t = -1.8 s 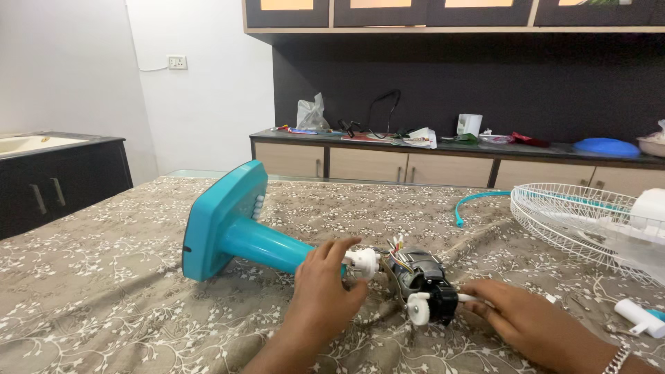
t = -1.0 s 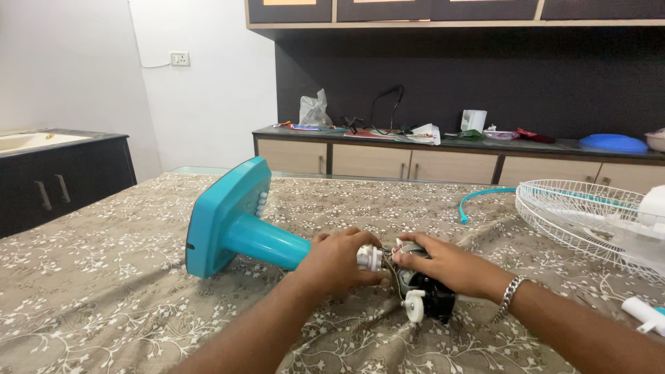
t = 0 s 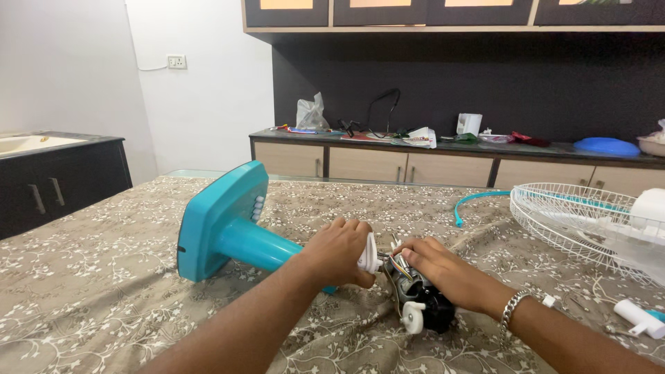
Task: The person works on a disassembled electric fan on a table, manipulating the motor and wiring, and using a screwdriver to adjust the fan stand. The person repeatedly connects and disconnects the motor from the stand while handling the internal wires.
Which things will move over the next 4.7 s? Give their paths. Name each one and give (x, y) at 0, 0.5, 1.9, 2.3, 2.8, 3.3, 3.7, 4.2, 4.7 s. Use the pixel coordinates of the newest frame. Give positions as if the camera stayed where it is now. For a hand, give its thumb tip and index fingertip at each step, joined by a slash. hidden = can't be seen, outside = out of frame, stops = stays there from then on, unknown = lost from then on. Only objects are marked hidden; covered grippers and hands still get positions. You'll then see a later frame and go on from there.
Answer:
teal fan stand: (238, 232) (238, 232) (238, 232) (238, 232) (238, 234) (222, 236) (225, 240) (225, 246) (237, 244)
left hand: (366, 283)/(361, 235) (362, 283)/(369, 230) (360, 289)/(372, 278) (343, 253)/(321, 235) (298, 242)/(294, 259) (286, 242)/(279, 247) (303, 245)/(301, 252) (308, 250)/(304, 261) (324, 254)/(324, 265)
right hand: (410, 251)/(399, 251) (409, 252)/(398, 255) (403, 244)/(398, 251) (408, 245)/(404, 259) (395, 283)/(409, 250) (397, 277)/(411, 253) (398, 277)/(415, 251) (394, 282)/(412, 254) (396, 276)/(411, 247)

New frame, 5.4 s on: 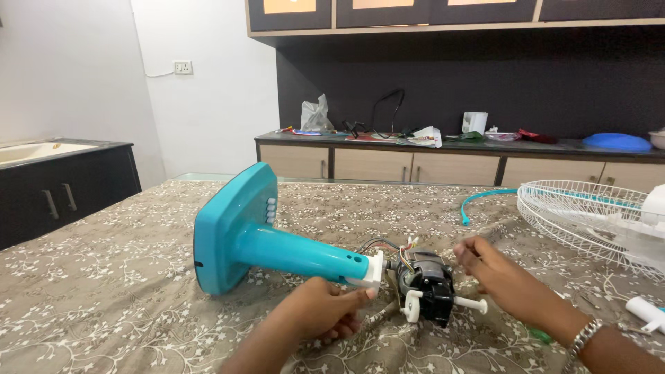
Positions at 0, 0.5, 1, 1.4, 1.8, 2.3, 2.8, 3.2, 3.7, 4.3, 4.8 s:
left hand: (375, 293)/(354, 322) (425, 320)/(406, 292) (424, 323)/(409, 292) (416, 316)/(406, 288) (416, 316)/(408, 289) (416, 317)/(412, 288) (416, 316)/(412, 288) (417, 314)/(410, 288) (416, 314)/(409, 288) (417, 323)/(404, 288) (417, 316)/(403, 291)
right hand: (459, 244)/(457, 252) (479, 307)/(480, 293) (475, 303)/(479, 320) (467, 316)/(469, 306) (478, 298)/(476, 323) (476, 298)/(476, 312) (475, 325)/(469, 286) (482, 317)/(474, 284) (475, 304)/(462, 293) (476, 307)/(466, 285) (475, 315)/(469, 299)

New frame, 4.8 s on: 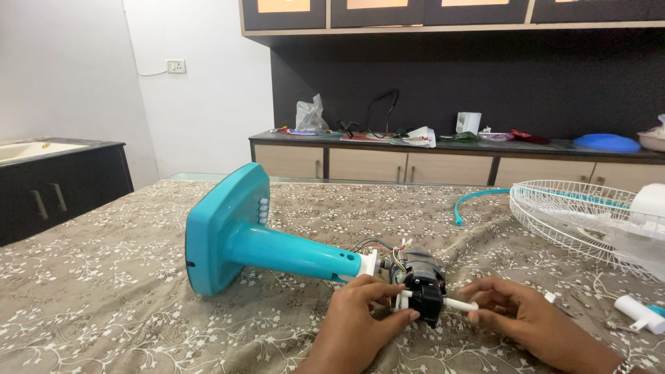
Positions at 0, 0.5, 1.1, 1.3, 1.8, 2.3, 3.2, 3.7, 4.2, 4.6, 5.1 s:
left hand: (414, 318)/(400, 293) (414, 318)/(402, 292) (413, 319)/(401, 292) (411, 319)/(400, 295) (411, 320)/(399, 294) (411, 322)/(400, 293) (406, 304)/(400, 298) (401, 303)/(397, 302) (393, 297)/(390, 292) (304, 247)/(309, 270) (326, 244)/(332, 254)
right hand: (472, 316)/(466, 299) (479, 301)/(464, 281) (468, 303)/(459, 292) (472, 328)/(468, 290) (473, 319)/(467, 278) (466, 308)/(462, 296) (467, 312)/(467, 297) (467, 323)/(469, 299) (464, 306)/(466, 291) (428, 254)/(440, 243) (390, 284)/(402, 247)

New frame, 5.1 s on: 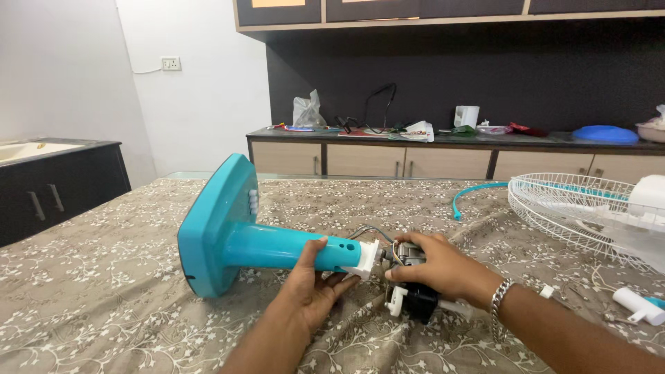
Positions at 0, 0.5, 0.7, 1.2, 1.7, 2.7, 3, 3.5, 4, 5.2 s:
teal fan stand: (241, 239) (232, 243) (231, 243) (220, 243) (222, 237) (235, 237) (236, 232) (243, 236) stops
fan motor with white neck bracket and wires: (416, 278) (408, 260) (407, 261) (410, 268) (410, 266) (412, 267) (412, 267) (411, 272) (411, 283) (411, 283)
white wing-knob bolt: (547, 292) (547, 292) (547, 292) (547, 292) (547, 292) (547, 292) (547, 292) (547, 292) (548, 287) (393, 246)
left hand: (323, 240)/(330, 250) (322, 252)/(327, 249) (317, 251)/(328, 250) (312, 255)/(328, 244) (314, 252)/(330, 243) (329, 255)/(337, 243) (329, 258)/(338, 252) (325, 257)/(336, 254) (327, 262)/(337, 262) (327, 267)/(340, 256)
right hand: (388, 278)/(399, 240) (386, 271)/(389, 219) (390, 272)/(390, 219) (392, 277)/(400, 226) (397, 271)/(408, 227) (397, 271)/(409, 229) (401, 259)/(413, 231) (409, 249)/(411, 227) (530, 299)/(531, 281) (399, 234)/(388, 228)

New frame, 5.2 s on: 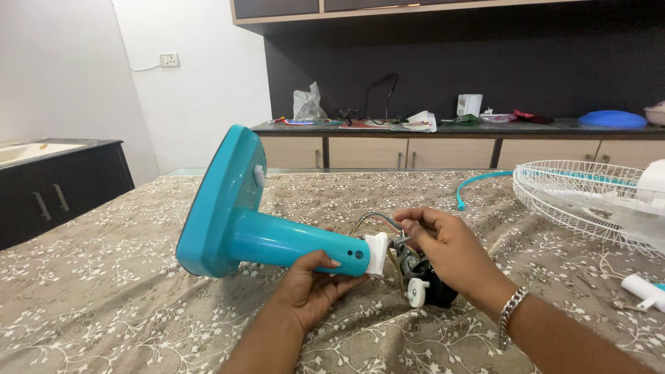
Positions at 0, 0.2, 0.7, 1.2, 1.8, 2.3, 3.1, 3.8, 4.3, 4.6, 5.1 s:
white wing-knob bolt: (401, 238) (376, 239) (367, 242) (358, 246) (356, 250) (359, 252) (353, 225) stops
left hand: (334, 259)/(346, 249) (334, 265)/(335, 230) (337, 259)/(348, 247) (334, 262)/(343, 241) (334, 264)/(350, 251) (337, 265)/(351, 249) (333, 264)/(340, 240) (339, 256)/(349, 242) (340, 261)/(347, 254) stops
right hand: (406, 225)/(395, 220) (377, 229)/(368, 221) (344, 244)/(336, 224) (368, 267)/(376, 251) (361, 267)/(357, 238) (360, 248)/(381, 257) (388, 283)/(382, 231) (392, 261)/(396, 230) (445, 225)/(445, 223) (583, 288)/(587, 274) (616, 303)/(615, 299)

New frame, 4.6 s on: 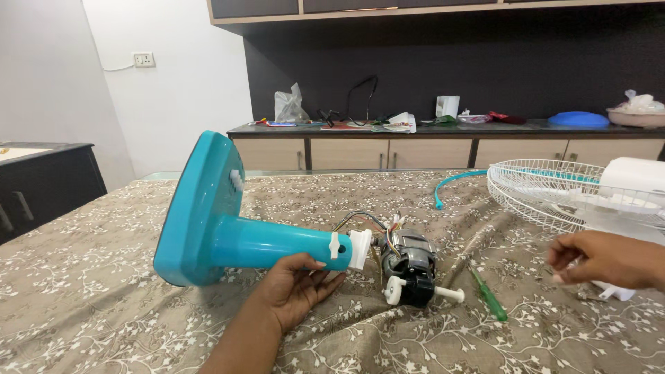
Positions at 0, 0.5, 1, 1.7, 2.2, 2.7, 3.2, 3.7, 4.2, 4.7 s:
teal fan stand: (229, 233) (230, 236) (248, 219) (237, 227) stops
fan motor with white neck bracket and wires: (409, 266) (409, 266) (409, 266) (409, 266) (409, 266) (409, 266) (409, 266) (387, 260) (388, 262) (387, 269)
small metal bolt: (552, 273) (552, 273) (552, 273) (410, 217) (356, 232) (353, 240) (358, 245) (361, 244) (364, 247) (366, 249)
left hand: (319, 264)/(324, 255) (318, 264)/(323, 258) (319, 258)/(320, 256) (346, 215)/(344, 199) (354, 243)/(354, 232) (347, 244)/(351, 236) (355, 249)/(356, 240) (358, 250)/(359, 243) (358, 253)/(360, 246) (361, 254)/(365, 244)
right hand: (552, 280)/(556, 266) (582, 293)/(582, 290) (573, 294)/(583, 287) (419, 217)/(423, 222) (371, 232)/(367, 226) (366, 235)/(370, 247) (372, 247)/(373, 238) (368, 277)/(378, 250) (372, 283)/(380, 239) (387, 255)/(388, 248)

